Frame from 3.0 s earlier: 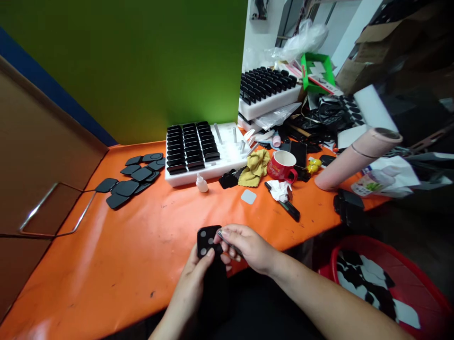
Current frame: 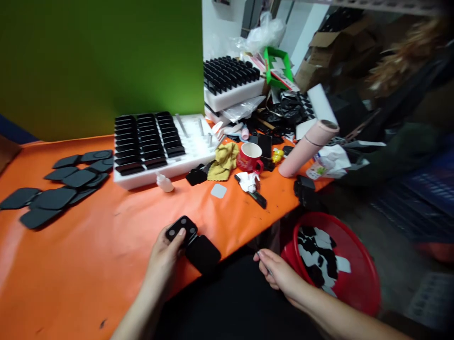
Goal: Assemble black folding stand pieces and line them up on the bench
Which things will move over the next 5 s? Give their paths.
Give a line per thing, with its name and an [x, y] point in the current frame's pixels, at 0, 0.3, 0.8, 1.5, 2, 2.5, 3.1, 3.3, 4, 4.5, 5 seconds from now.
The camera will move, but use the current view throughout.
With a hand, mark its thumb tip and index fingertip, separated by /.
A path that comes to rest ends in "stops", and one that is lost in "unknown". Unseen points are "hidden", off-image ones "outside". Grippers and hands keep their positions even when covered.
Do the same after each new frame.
black folding stand: [193, 244] [201, 245] [199, 237] [196, 231] stops
thin silver metal tool: [264, 263] [268, 238] hidden hidden hidden hidden hidden hidden hidden hidden hidden
small white glue bottle: [165, 183] [165, 183] [165, 183] [191, 192] [196, 201] [262, 183] [268, 176] [265, 177] [251, 211] [264, 196] [232, 197]
crumpled white tissue: [248, 181] [248, 181] [248, 181] [248, 181] [248, 181] [248, 181] [246, 174] [243, 175] [240, 217] [224, 190] [240, 184]
left hand: [188, 229]/[185, 224] [198, 227]/[193, 221] [199, 244]/[198, 224] [201, 270]/[207, 254] [182, 244]/[187, 239] [217, 215]/[222, 214] [243, 174]/[243, 177] [244, 180]/[245, 179] [241, 228]/[242, 234] [232, 194]/[232, 196] [220, 245]/[227, 239]
right hand: [260, 250]/[256, 259] [266, 231]/[265, 240] [247, 210]/[243, 207] [188, 186]/[192, 180] [193, 200]/[199, 193] [255, 180]/[260, 178] [266, 172]/[267, 172] [263, 173]/[261, 175] [255, 202]/[251, 210] [268, 190]/[264, 192] [231, 189]/[228, 192]

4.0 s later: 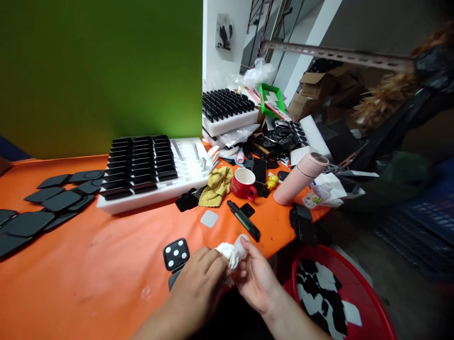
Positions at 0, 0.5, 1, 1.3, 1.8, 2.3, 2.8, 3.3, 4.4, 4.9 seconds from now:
small white glue bottle: [240, 248] [255, 230] [221, 231] [193, 230] [191, 231] [191, 231] [193, 234] [190, 241] [266, 204] [264, 206]
crumpled white tissue: [228, 254] [214, 219] [232, 212] stops
left hand: [226, 272]/[227, 279] [220, 227]/[220, 228] [200, 293]/[210, 284] [179, 326]/[188, 297] [176, 325]/[187, 298] unknown
right hand: [244, 237]/[240, 247] [259, 223]/[255, 224] [219, 222]/[216, 225] [179, 230]/[179, 236] [180, 231]/[179, 236] [180, 231]/[180, 236] [184, 231]/[183, 238] [177, 244]/[179, 244] [269, 196]/[263, 200] [205, 229]/[209, 218]

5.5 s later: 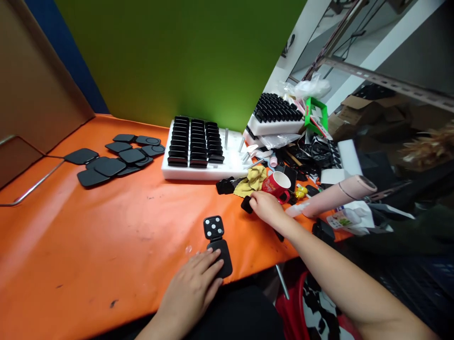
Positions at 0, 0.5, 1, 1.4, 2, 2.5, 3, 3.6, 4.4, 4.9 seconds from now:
black folding stand: [217, 245] [217, 245] [217, 245] [217, 245] [217, 245] [217, 245] [217, 245] [217, 245] [206, 252] [213, 243]
square black pad with pale backing: [247, 204] [228, 224] [213, 227] [213, 227] [213, 228] [213, 228] [212, 227] [214, 226] [203, 234] [214, 220]
left hand: [217, 280]/[223, 262] [217, 280]/[224, 263] [215, 279]/[223, 262] [216, 279]/[224, 262] [216, 279]/[224, 263] [216, 279]/[224, 262] [216, 279]/[223, 263] [217, 281]/[224, 264] [208, 233]/[205, 233] [224, 244]/[219, 234]
right hand: [253, 200]/[251, 202] [232, 222]/[238, 226] [218, 223]/[222, 230] [219, 224]/[223, 231] [219, 223]/[224, 232] [216, 223]/[223, 230] [215, 222]/[220, 228] [217, 218]/[218, 218] [213, 227]/[208, 237] [228, 215]/[222, 228]

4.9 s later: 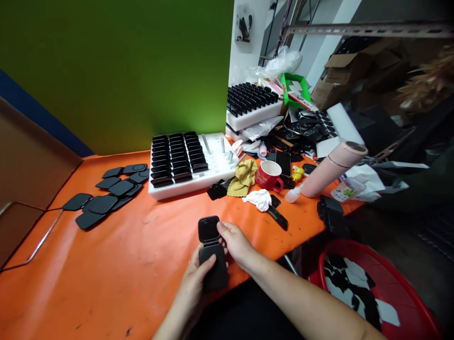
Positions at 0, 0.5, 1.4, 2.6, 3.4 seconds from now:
black folding stand: [211, 251] [209, 260] [206, 261] hidden [194, 256]
square black pad with pale backing: [209, 229] [212, 235] [210, 234] hidden [187, 237]
yellow and gray cloth: [242, 178] [242, 178] [242, 178] [201, 235] [231, 217]
left hand: [217, 251]/[216, 241] [214, 261]/[213, 247] [201, 257]/[213, 254] unknown
right hand: [218, 221]/[216, 235] [210, 227]/[217, 233] [216, 224]/[218, 229] [179, 252]/[178, 226] [221, 226]/[216, 216]

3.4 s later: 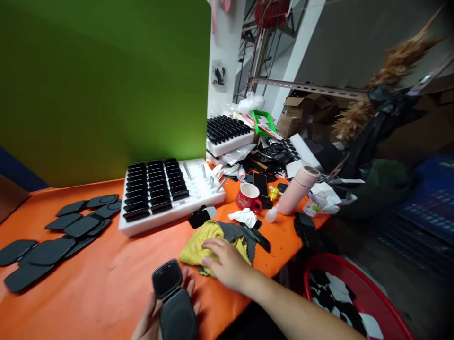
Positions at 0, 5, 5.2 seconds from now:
black folding stand: [175, 302] [194, 278] [196, 264]
right hand: [206, 259]/[200, 247] [202, 260]/[202, 256] [202, 255]/[199, 253]

